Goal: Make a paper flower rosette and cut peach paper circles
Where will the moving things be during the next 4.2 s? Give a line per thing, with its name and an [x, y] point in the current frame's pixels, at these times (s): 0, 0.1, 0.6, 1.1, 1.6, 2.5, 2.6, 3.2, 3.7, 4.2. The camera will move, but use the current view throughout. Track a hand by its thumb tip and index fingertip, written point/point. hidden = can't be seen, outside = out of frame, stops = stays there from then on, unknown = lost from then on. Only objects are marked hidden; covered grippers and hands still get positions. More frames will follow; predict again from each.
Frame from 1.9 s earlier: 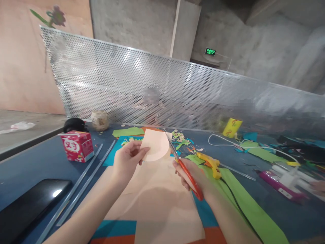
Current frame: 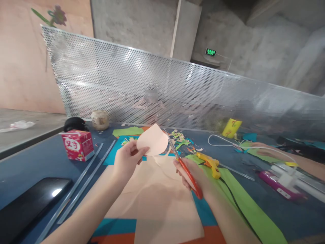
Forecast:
left hand: [149, 148]/[145, 150] [147, 146]/[145, 148] [145, 143]/[142, 143] [146, 145]/[144, 148] [146, 146]/[143, 148] [146, 146]/[143, 148] [146, 146]/[142, 149] [146, 145]/[143, 148] [142, 142]/[141, 145] [144, 144]/[141, 148]

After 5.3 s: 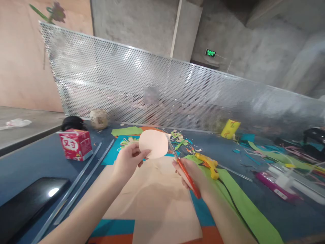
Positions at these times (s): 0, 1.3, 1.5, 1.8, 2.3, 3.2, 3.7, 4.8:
peach paper circle: [153, 144] [153, 144] [151, 144] [150, 144] [146, 141] [115, 123] [120, 126] [146, 144]
red-handled scissors: [180, 163] [180, 164] [180, 165] [180, 164] [186, 151] [158, 167] [162, 157] [179, 132]
left hand: [150, 150]/[146, 150] [144, 145]/[143, 148] [143, 143]/[142, 146] [143, 142]/[141, 145] [141, 139]/[138, 144] [110, 128]/[108, 132] [113, 130]/[111, 133] [139, 142]/[137, 145]
right hand: [168, 162]/[178, 170] [169, 161]/[178, 171] [169, 161]/[178, 172] [168, 162]/[178, 172] [179, 145]/[184, 156] [158, 171]/[157, 164] [162, 157]/[160, 154] [172, 132]/[174, 134]

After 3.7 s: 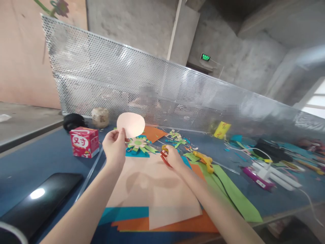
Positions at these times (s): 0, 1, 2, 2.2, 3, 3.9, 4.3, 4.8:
peach paper circle: [131, 125] [154, 141] [161, 139] [161, 140] [161, 140] [160, 140] stops
red-handled scissors: [164, 154] [180, 131] [185, 153] stops
left hand: [125, 128]/[122, 131] [147, 139]/[145, 142] [156, 139]/[152, 147] [156, 139]/[151, 147] [157, 139]/[152, 148] [156, 140]/[153, 143] stops
right hand: [164, 154]/[162, 152] [173, 132]/[175, 133] [175, 154]/[180, 156] unknown

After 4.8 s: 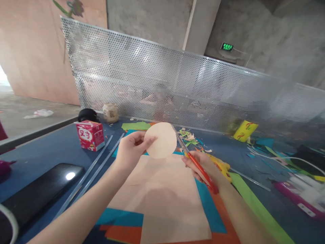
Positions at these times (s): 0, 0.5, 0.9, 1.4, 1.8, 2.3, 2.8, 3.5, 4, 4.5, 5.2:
left hand: [156, 137]/[152, 141] [154, 137]/[151, 141] [151, 134]/[150, 137] [152, 136]/[151, 139] [154, 137]/[152, 140] [154, 138]/[152, 140] [154, 138]/[151, 142] [160, 145]/[156, 140] [156, 141]/[152, 137] stops

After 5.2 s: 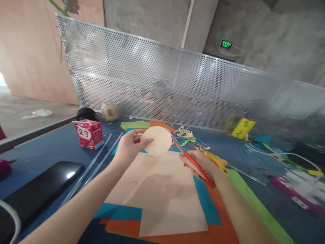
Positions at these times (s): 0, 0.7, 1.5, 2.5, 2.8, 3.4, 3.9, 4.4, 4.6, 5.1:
peach paper circle: [156, 140] [154, 142] [155, 148] [154, 140] stops
red-handled scissors: [185, 154] [184, 155] [197, 144] [184, 154] stops
left hand: [154, 138]/[148, 133] [152, 138]/[147, 134] [154, 144]/[153, 135] [147, 132]/[144, 135] [146, 132]/[144, 135] [147, 134]/[145, 137] [147, 133]/[145, 136] [147, 132]/[145, 135] [149, 133]/[147, 136] [150, 133]/[147, 137]
right hand: [175, 157]/[185, 164] [174, 156]/[187, 166] [187, 142]/[193, 148] [172, 155]/[179, 158] [171, 157]/[178, 162] [171, 157]/[178, 164] [171, 156]/[178, 164] [172, 157]/[180, 165] [172, 156]/[180, 164] [173, 155]/[183, 164]

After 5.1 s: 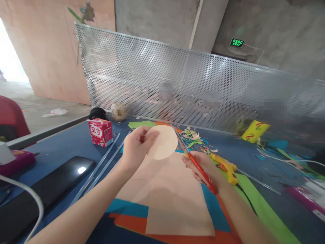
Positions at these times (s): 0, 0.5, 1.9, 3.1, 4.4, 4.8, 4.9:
peach paper circle: [161, 142] [162, 144] [162, 146] [162, 148] [166, 157] stops
left hand: [157, 133]/[154, 136] [158, 135]/[155, 138] [159, 137]/[156, 140] [157, 140]/[154, 145] [154, 149]/[156, 150] stops
right hand: [180, 155]/[190, 165] [180, 156]/[190, 165] [181, 160]/[190, 165] [179, 162]/[187, 167] unknown

